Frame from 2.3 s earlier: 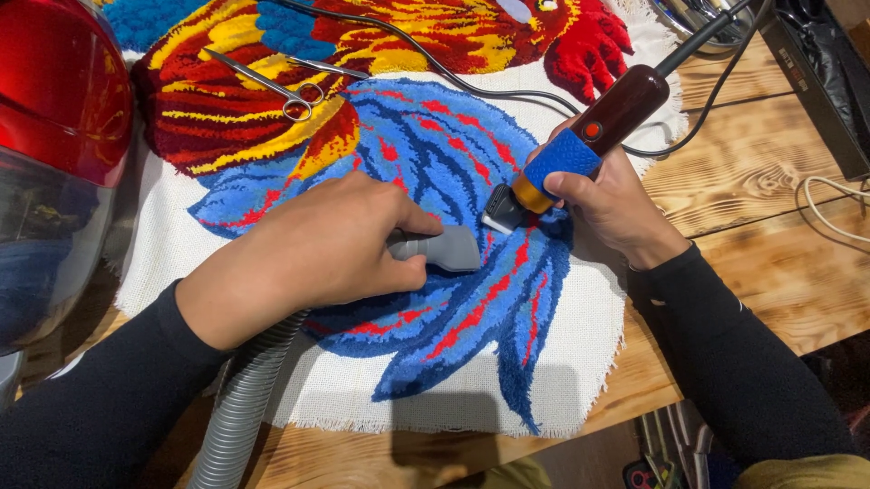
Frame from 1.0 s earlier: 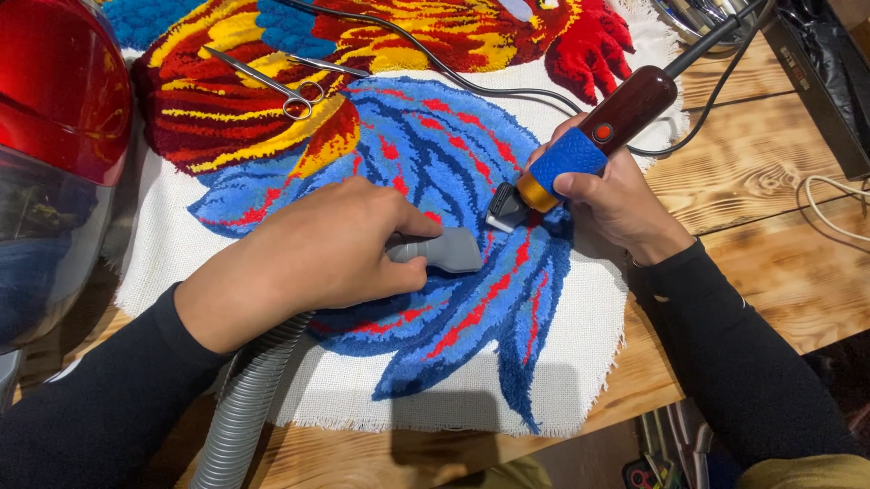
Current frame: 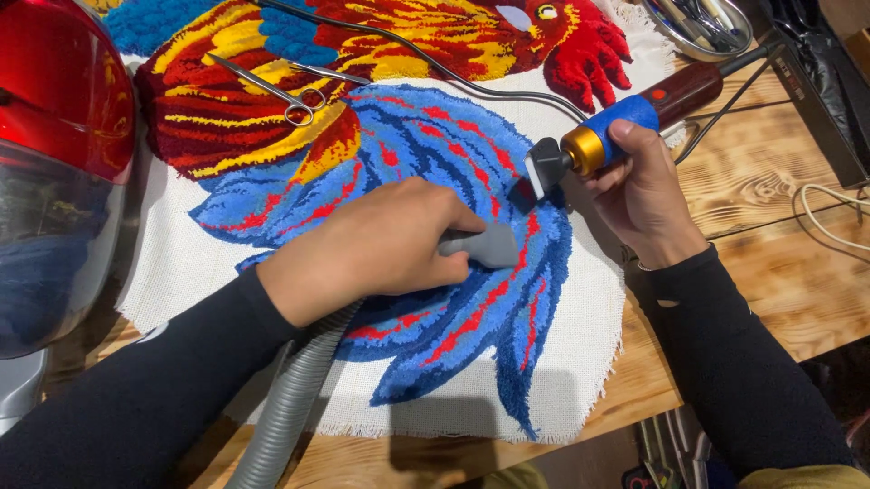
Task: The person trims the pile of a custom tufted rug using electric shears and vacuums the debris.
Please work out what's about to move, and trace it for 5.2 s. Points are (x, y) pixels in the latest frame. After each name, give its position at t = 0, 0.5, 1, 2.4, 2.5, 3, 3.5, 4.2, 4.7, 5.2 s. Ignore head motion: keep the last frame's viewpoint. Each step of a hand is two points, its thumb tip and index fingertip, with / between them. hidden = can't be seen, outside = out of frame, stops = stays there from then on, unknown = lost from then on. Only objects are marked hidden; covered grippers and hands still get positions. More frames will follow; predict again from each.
left hand: (459, 264)/(482, 232) (433, 294)/(464, 255) (405, 286)/(441, 244) (402, 280)/(443, 237) (402, 282)/(443, 239) (420, 279)/(455, 236) (444, 213)/(460, 171) (460, 200)/(471, 163) (439, 234)/(455, 195) (448, 277)/(470, 235)
right hand: (620, 123)/(600, 138) (614, 126)/(601, 128) (525, 163)/(537, 136) (507, 174)/(517, 143) (506, 177)/(517, 141) (563, 134)/(572, 129) (655, 91)/(645, 105) (646, 95)/(631, 108) (627, 126)/(631, 121) (578, 169)/(595, 136)

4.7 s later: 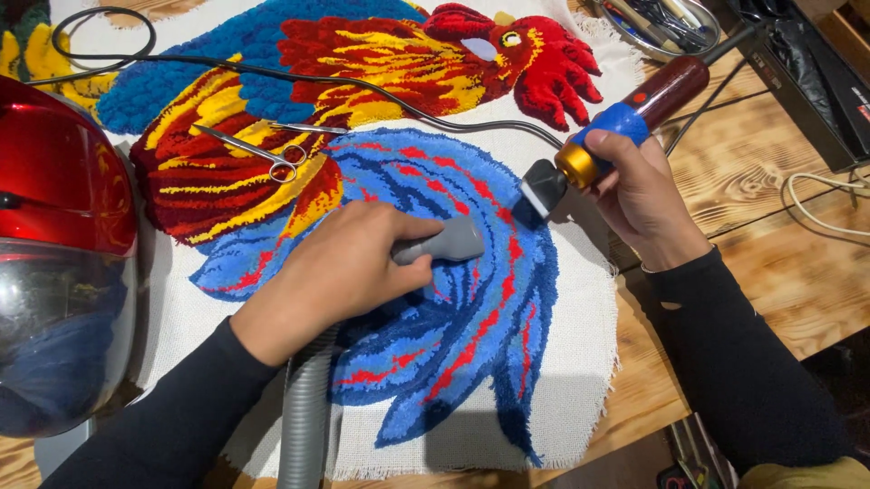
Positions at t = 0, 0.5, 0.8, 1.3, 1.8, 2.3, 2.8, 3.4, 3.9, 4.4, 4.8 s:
left hand: (425, 266)/(436, 225) (439, 308)/(455, 263) (438, 305)/(453, 261) (440, 309)/(459, 265) (438, 311)/(456, 269) (441, 313)/(461, 271) (444, 310)/(461, 267) (443, 310)/(462, 266) (440, 311)/(460, 268) stops
right hand: (593, 136)/(599, 128) (553, 181)/(567, 146) (548, 187)/(562, 150) (551, 190)/(561, 153) (542, 195)/(557, 161) (549, 181)/(564, 155) (543, 192)/(558, 163) (542, 193)/(560, 161) (543, 194)/(560, 169) (541, 203)/(556, 175) (545, 203)/(559, 182)

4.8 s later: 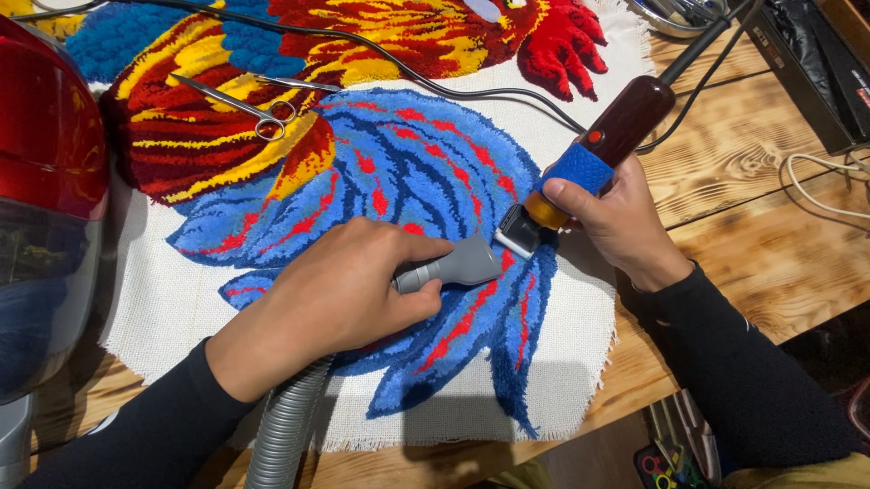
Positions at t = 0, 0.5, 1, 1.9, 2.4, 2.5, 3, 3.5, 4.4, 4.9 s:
left hand: (436, 294)/(455, 250) (434, 291)/(454, 250) (436, 294)/(462, 247) (433, 296)/(459, 249) (426, 299)/(449, 260) (426, 301)/(449, 259) (425, 303)/(446, 254) (418, 303)/(437, 253) (421, 301)/(440, 250) (417, 295)/(436, 246)
right hand: (551, 185)/(565, 164) (552, 185)/(577, 158) (546, 194)/(564, 168) (540, 197)/(562, 171) (545, 190)/(575, 161) (544, 192)/(572, 166) (534, 201)/(560, 175) (539, 196)/(565, 173) (536, 181)/(565, 145) (534, 176)/(561, 149)

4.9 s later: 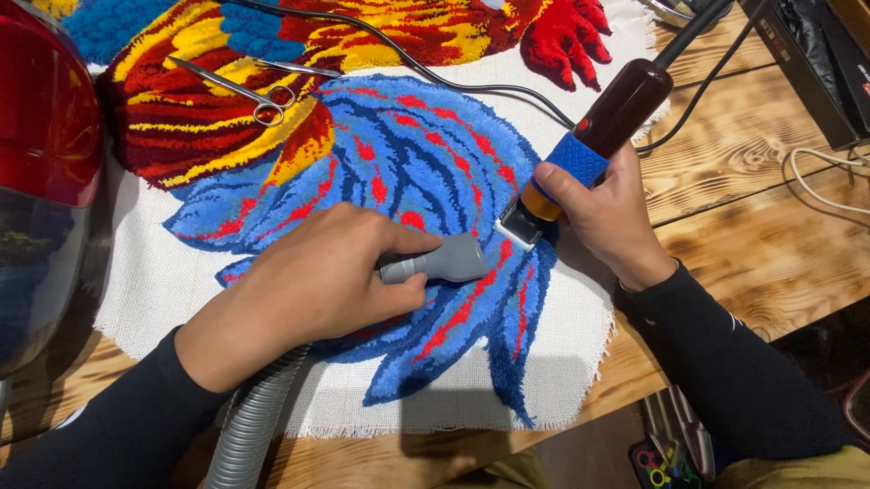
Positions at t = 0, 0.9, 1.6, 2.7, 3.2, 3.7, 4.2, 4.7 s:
left hand: (420, 287)/(440, 238) (414, 293)/(432, 243) (410, 300)/(426, 251) (394, 307)/(417, 258) (414, 303)/(443, 261) (433, 263)/(466, 227) (410, 252)/(447, 213) (465, 261)/(500, 224)
right hand: (542, 169)/(569, 143) (531, 175)/(558, 142) (513, 193)/(536, 166) (510, 203)/(535, 175) (549, 166)/(562, 156) (614, 122)/(617, 128) (619, 120)/(615, 130) (638, 113)/(626, 127)

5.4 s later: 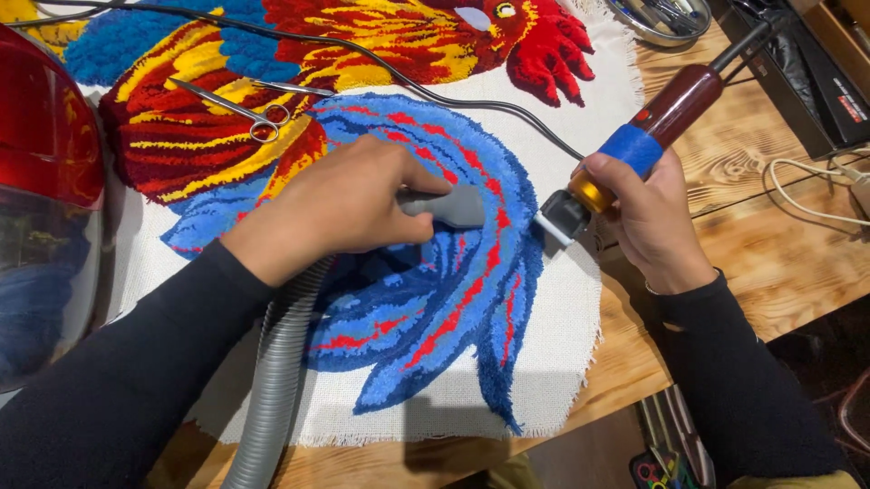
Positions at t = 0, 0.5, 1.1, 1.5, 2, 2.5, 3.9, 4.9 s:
left hand: (425, 226)/(443, 189) (420, 286)/(451, 247) (419, 285)/(451, 249) (421, 289)/(452, 249) (419, 288)/(451, 249) (423, 288)/(459, 247) (417, 288)/(447, 251) (413, 292)/(449, 253)
right hand: (592, 158)/(608, 149) (549, 182)/(578, 148) (542, 183)/(572, 144) (534, 192)/(558, 155) (534, 184)/(565, 145) (525, 195)/(548, 160) (523, 201)/(542, 153) (516, 214)/(534, 169)

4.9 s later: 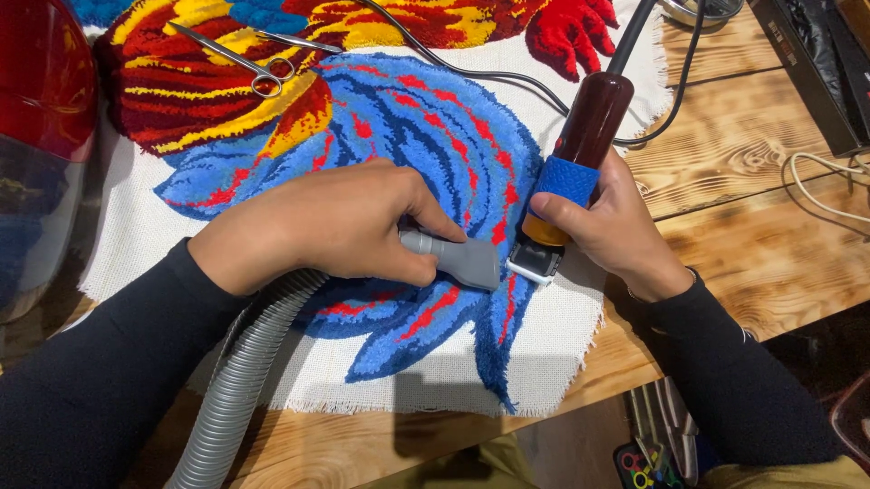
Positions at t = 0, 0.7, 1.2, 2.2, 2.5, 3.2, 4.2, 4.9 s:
left hand: (424, 274)/(462, 237) (419, 276)/(458, 237) (415, 280)/(453, 241) (394, 304)/(440, 265) (391, 308)/(432, 268) (382, 321)/(429, 278) (368, 334)/(416, 292) (367, 354)/(407, 309)
right hand: (533, 201)/(554, 157) (534, 203)/(557, 157) (522, 215)/(539, 169) (493, 223)/(504, 171) (500, 205)/(522, 159) (475, 236)/(474, 177) (462, 250)/(466, 191) (462, 251)/(464, 191)

